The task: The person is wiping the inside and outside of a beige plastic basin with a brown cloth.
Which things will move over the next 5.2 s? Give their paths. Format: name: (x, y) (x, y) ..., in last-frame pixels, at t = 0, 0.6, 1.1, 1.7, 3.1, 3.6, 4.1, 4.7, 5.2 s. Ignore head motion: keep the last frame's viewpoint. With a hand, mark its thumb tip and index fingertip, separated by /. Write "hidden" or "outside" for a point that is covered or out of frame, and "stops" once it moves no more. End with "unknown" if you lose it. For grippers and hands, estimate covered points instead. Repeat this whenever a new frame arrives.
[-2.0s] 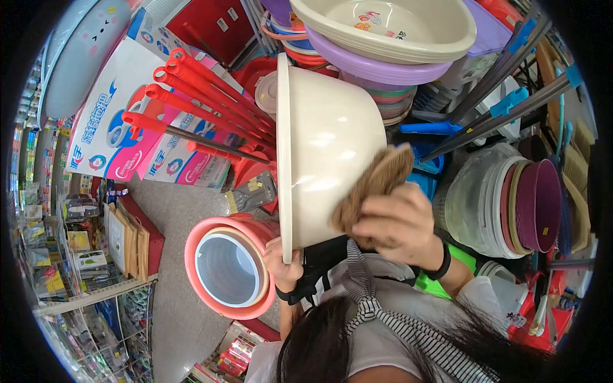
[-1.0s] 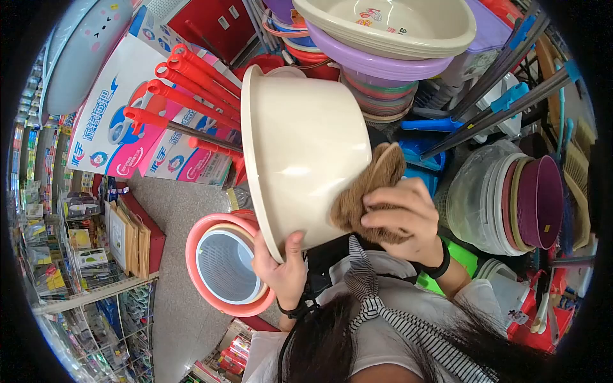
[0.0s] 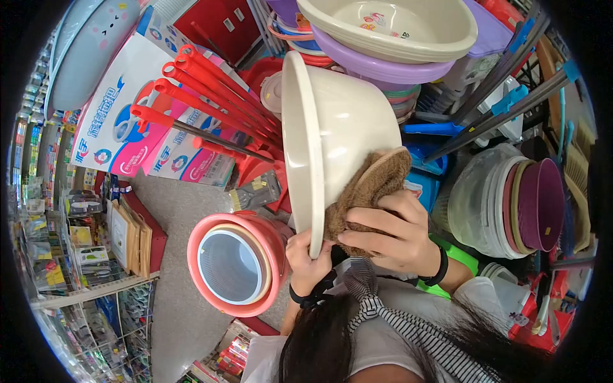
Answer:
beige plastic basin: (335, 148) (331, 158) (334, 156) (306, 174) (322, 158) (360, 160) (339, 150) (319, 155) (337, 151)
brown cloth: (367, 198) (381, 166) (398, 163) (375, 216) (380, 174) (419, 178) (394, 170) (371, 157) (376, 182)
left hand: (338, 237)/(322, 229) (332, 245)/(311, 238) (333, 243)/(313, 237) (294, 250)/(279, 235) (324, 238)/(315, 230) (345, 255)/(340, 239) (340, 234)/(323, 216) (326, 240)/(318, 222) (342, 235)/(316, 218)
right hand: (365, 239)/(352, 226) (372, 208)/(364, 197) (400, 177)/(399, 155) (381, 253)/(371, 249) (376, 197)/(372, 184) (413, 203)/(416, 190) (388, 211)/(387, 197) (369, 198)/(367, 185) (368, 223)/(364, 216)

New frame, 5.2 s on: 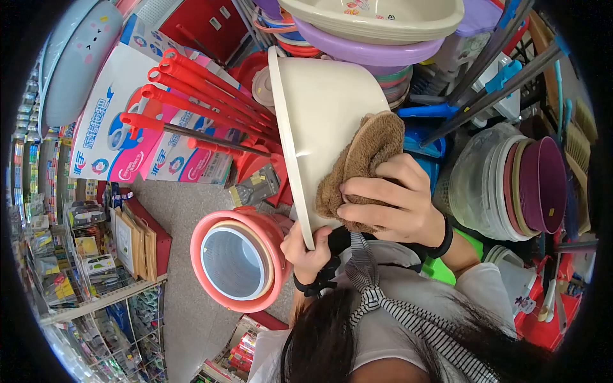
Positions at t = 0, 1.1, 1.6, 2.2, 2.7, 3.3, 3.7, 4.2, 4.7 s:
beige plastic basin: (324, 139) (314, 140) (302, 138) (266, 170) (295, 178) (299, 175) (292, 169) stops
brown cloth: (362, 168) (369, 144) (357, 159) (412, 149) (389, 149) (298, 162) (316, 135) (400, 121) (355, 135)
left hand: (334, 224)/(307, 208) (327, 218)/(306, 207) (322, 220)/(307, 211) (246, 260)/(227, 232) (252, 242)/(250, 222) (258, 242)/(258, 217) (249, 234)/(253, 209) (215, 241)/(237, 199) (255, 238)/(252, 208)
right hand: (357, 211)/(351, 204) (366, 179)/(360, 166) (352, 195)/(343, 189) (420, 142)/(432, 122) (392, 147)/(395, 124) (300, 197)/(286, 174) (312, 138)/(307, 115) (410, 92)/(411, 76) (356, 138)/(363, 103)

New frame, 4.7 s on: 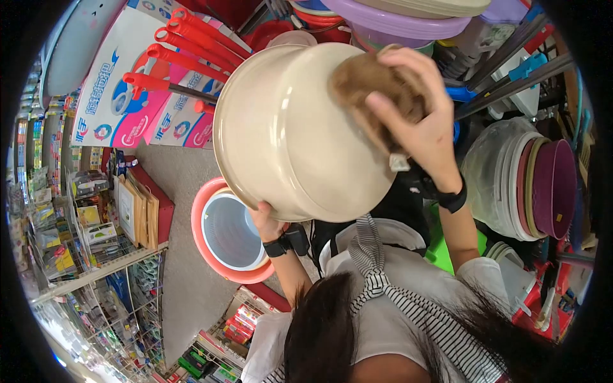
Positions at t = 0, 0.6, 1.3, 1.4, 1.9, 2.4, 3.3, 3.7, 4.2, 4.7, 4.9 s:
brown cloth: (375, 96) (327, 90) (343, 64) (354, 62) (365, 71) (363, 71) (408, 100) (350, 112) (373, 116) (370, 116) (343, 143)
left hand: (258, 204)/(257, 173) (270, 206)/(256, 179) (271, 204)/(256, 176) (271, 202)/(255, 175) (267, 199)/(258, 176) (269, 201)/(253, 175) (274, 200)/(257, 174) (268, 201)/(254, 177) (264, 200)/(252, 179) (263, 195)/(248, 176) (262, 188)/(248, 163)
right hand: (375, 100)/(385, 63) (329, 138)/(319, 105) (346, 99)/(330, 72) (349, 74)/(341, 48) (361, 81)/(353, 57) (355, 78)/(351, 54) (400, 89)/(402, 76) (350, 142)/(337, 120) (370, 139)/(361, 117) (369, 137)/(362, 112) (344, 175)/(329, 151)

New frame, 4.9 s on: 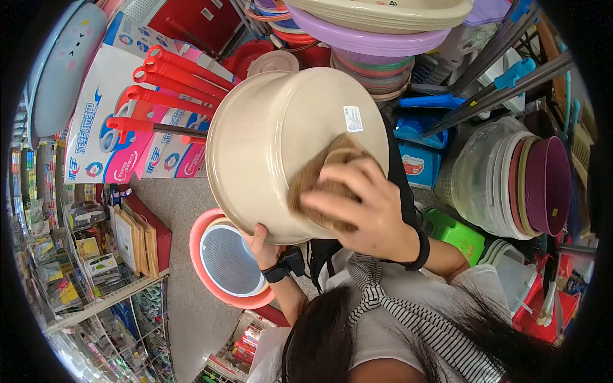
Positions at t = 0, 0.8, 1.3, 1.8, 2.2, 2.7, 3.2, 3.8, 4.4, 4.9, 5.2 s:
beige plastic basin: (295, 155) (298, 153) (297, 166) (298, 164) (297, 163) (298, 162) (294, 156) (296, 156) (314, 160) (303, 173) (299, 190)
brown cloth: (328, 184) (325, 189) (329, 109) (342, 106) (391, 149) (364, 178) (340, 159) (372, 150) (410, 153) (451, 262) (432, 316)
left hand: (255, 225)/(239, 199) (268, 235)/(249, 208) (268, 239)/(253, 216) (269, 241)/(256, 213) (264, 238)/(250, 214) (251, 232)/(242, 210) (259, 228)/(244, 205) (257, 225)/(245, 203) (285, 240)/(260, 209) (332, 290)/(320, 281) (333, 268)/(338, 262)
right hand: (332, 213)/(315, 197) (324, 235)/(301, 231) (322, 118)/(305, 101) (335, 132)/(317, 112) (385, 135)/(386, 120) (362, 204)/(354, 191) (343, 177)/(329, 160) (369, 168)/(363, 153) (405, 151)/(406, 135) (462, 244)/(459, 219) (435, 311)/(433, 247)

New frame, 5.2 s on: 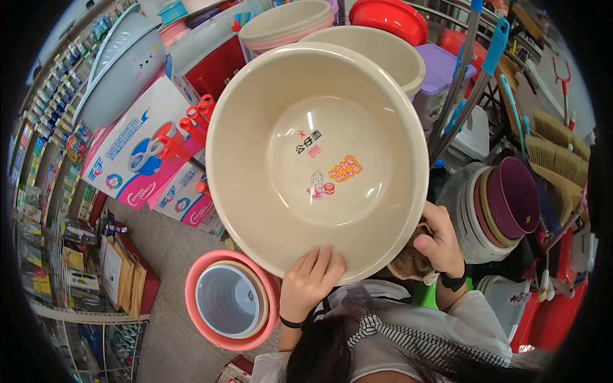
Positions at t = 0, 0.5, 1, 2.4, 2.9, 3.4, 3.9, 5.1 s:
beige plastic basin: (318, 161) (321, 145) (312, 102) outside (281, 14) (283, 14) (298, 13) (298, 13)
brown cloth: (412, 259) (419, 247) (411, 227) (287, 27) (293, 53) (285, 56) (302, 24) (410, 112)
beige plastic basin: (374, 53) (374, 53) (374, 53) (374, 53) (374, 53) (374, 53) (374, 53) (355, 64)
left hand: (330, 269)/(334, 258) (318, 245)/(321, 245) (298, 253)/(265, 213) (223, 11)/(219, 9) (261, 29)/(250, 26) (265, 32)/(266, 36) (292, 41)/(295, 39) (299, 62)/(294, 65)
right hand: (409, 242)/(396, 210) (414, 200)/(413, 187) (419, 176)/(420, 160) outside (293, 14)/(300, 19) (292, 23)/(292, 24) outside (411, 73)/(419, 75)

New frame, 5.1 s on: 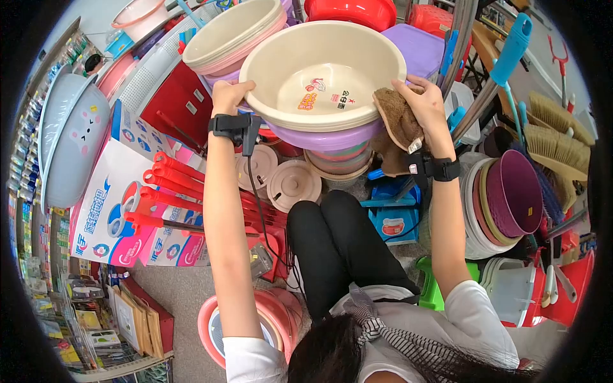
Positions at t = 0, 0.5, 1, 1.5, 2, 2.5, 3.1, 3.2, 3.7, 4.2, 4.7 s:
brown cloth: (397, 126) (396, 130) (414, 82) (403, 101) (395, 120) (365, 41) (334, 92) stops
beige plastic basin: (323, 77) (324, 76) (323, 78) (323, 77) (322, 77) (318, 80) (323, 78) (323, 78) (319, 70) (298, 157) (327, 270)
left hand: (255, 85)/(251, 88) (253, 81)/(247, 87) (253, 82)/(248, 90) (251, 82)/(247, 89) (252, 83)/(247, 91) (251, 84)/(246, 92) (249, 86)/(245, 94) (249, 87)/(243, 95) (239, 71)/(241, 76) (213, 279)/(154, 255) (290, 338)/(257, 326)
right hand: (395, 80)/(403, 77) (402, 85)/(403, 79) (383, 73)/(409, 55) (413, 91)/(419, 74) (409, 89)/(411, 66) (364, 27)/(363, 9) (392, 77)/(405, 80) (391, 79)/(399, 84) (397, 73)/(405, 77) (450, 151)/(464, 110) (419, 265)/(423, 239)

